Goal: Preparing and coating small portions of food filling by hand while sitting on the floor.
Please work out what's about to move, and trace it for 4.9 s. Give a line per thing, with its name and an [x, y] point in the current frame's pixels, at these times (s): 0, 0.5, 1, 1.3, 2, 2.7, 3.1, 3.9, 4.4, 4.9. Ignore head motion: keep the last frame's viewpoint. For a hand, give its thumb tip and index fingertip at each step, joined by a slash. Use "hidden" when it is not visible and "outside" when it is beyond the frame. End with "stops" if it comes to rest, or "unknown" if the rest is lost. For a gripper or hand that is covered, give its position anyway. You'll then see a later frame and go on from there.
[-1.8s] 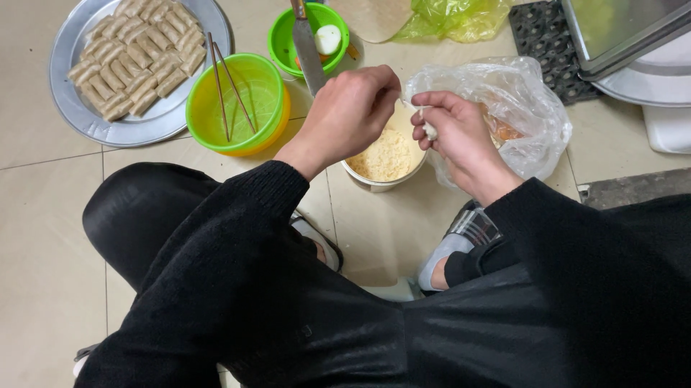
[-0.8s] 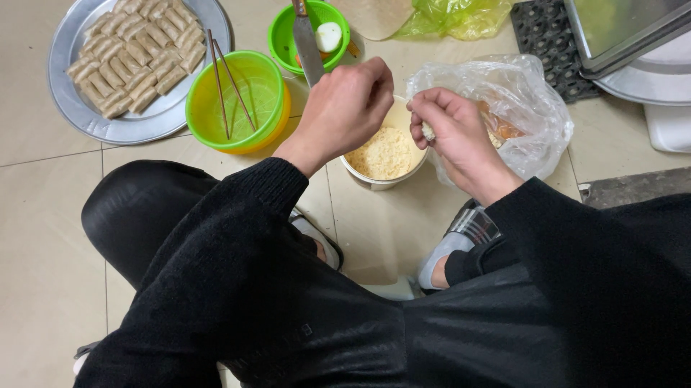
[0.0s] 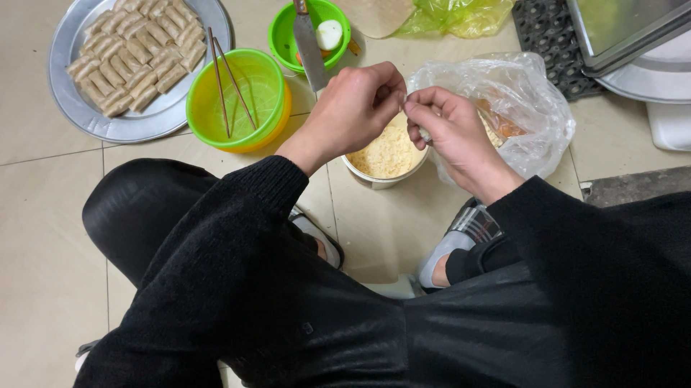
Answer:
small piece of white shredded meat: [424, 134] [432, 128] [439, 123] [436, 126] [433, 127] [429, 128] [435, 127] [428, 127] [424, 130] [423, 131]
left hand: [393, 101]/[395, 100] [395, 105]/[393, 107] [393, 94]/[392, 95] [393, 87]/[390, 89] [394, 103]/[393, 103] [394, 96]/[390, 94] [390, 82]/[387, 88] [404, 127]/[404, 117] [391, 99]/[388, 97] [387, 98]/[386, 98]
right hand: [410, 108]/[404, 111] [412, 108]/[409, 116] [431, 98]/[425, 105] [426, 96]/[420, 102] [417, 103]/[411, 109] [420, 101]/[411, 109] [429, 98]/[417, 106] [433, 83]/[404, 87] [415, 110]/[401, 94] [409, 103]/[403, 111]

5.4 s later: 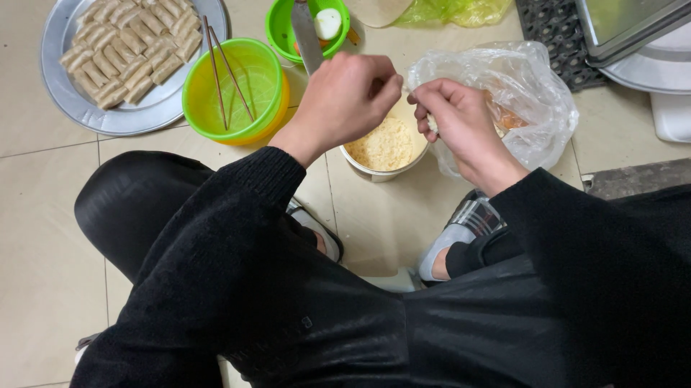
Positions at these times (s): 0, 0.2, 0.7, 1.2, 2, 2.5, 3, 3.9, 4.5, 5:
left hand: [389, 80]/[383, 90] [404, 93]/[393, 93] [408, 110]/[406, 105] [379, 83]/[378, 83] [386, 86]/[385, 88] [390, 89]/[390, 90] [388, 83]/[389, 82] [393, 92]/[387, 90] [392, 78]/[389, 81] [391, 84]/[388, 85]
right hand: [420, 94]/[411, 103] [421, 85]/[405, 105] [443, 67]/[407, 84] [418, 100]/[402, 91] [404, 100]/[396, 98] [405, 100]/[399, 105] [409, 100]/[403, 104] [414, 92]/[407, 99] [414, 91]/[411, 101] [406, 94]/[401, 97]

